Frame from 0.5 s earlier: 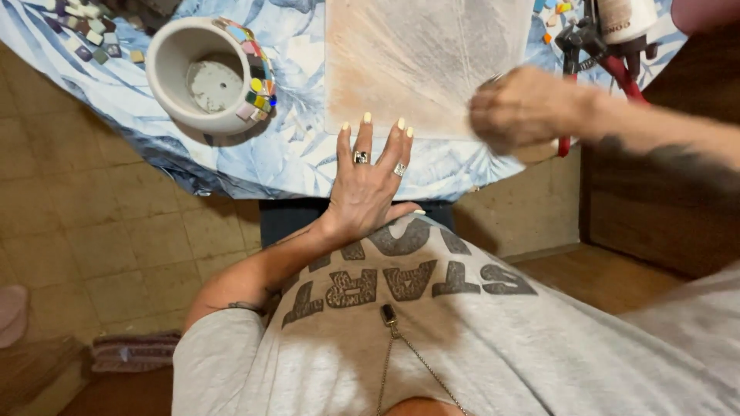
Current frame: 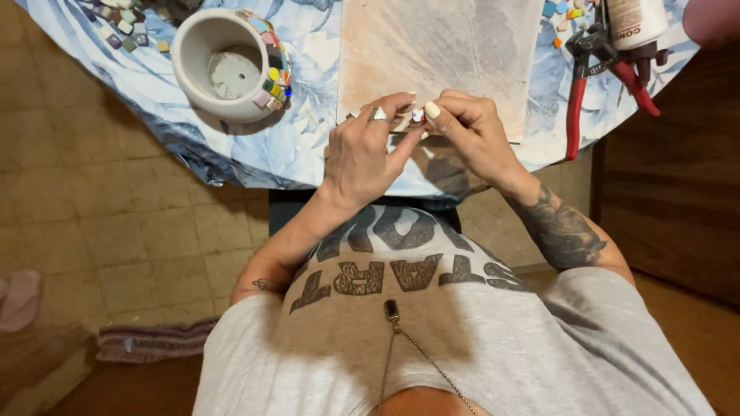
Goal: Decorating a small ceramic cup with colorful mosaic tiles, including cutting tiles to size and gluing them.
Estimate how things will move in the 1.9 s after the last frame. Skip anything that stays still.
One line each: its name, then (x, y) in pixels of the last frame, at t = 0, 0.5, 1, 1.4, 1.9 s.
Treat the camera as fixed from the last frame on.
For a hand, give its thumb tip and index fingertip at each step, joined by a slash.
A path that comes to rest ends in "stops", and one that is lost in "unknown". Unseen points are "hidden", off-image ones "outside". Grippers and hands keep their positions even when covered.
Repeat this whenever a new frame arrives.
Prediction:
small multicolored mosaic tile: (417, 117) (418, 124) (411, 133) hidden hidden
left hand: (419, 134)/(410, 102) (417, 129)/(424, 115) (416, 141)/(426, 111) (423, 168)/(424, 119) (427, 192)/(423, 129)
right hand: (425, 111)/(429, 137) (428, 118)/(432, 137) (419, 126)/(429, 148) (453, 124)/(465, 126) (376, 42)/(386, 56)

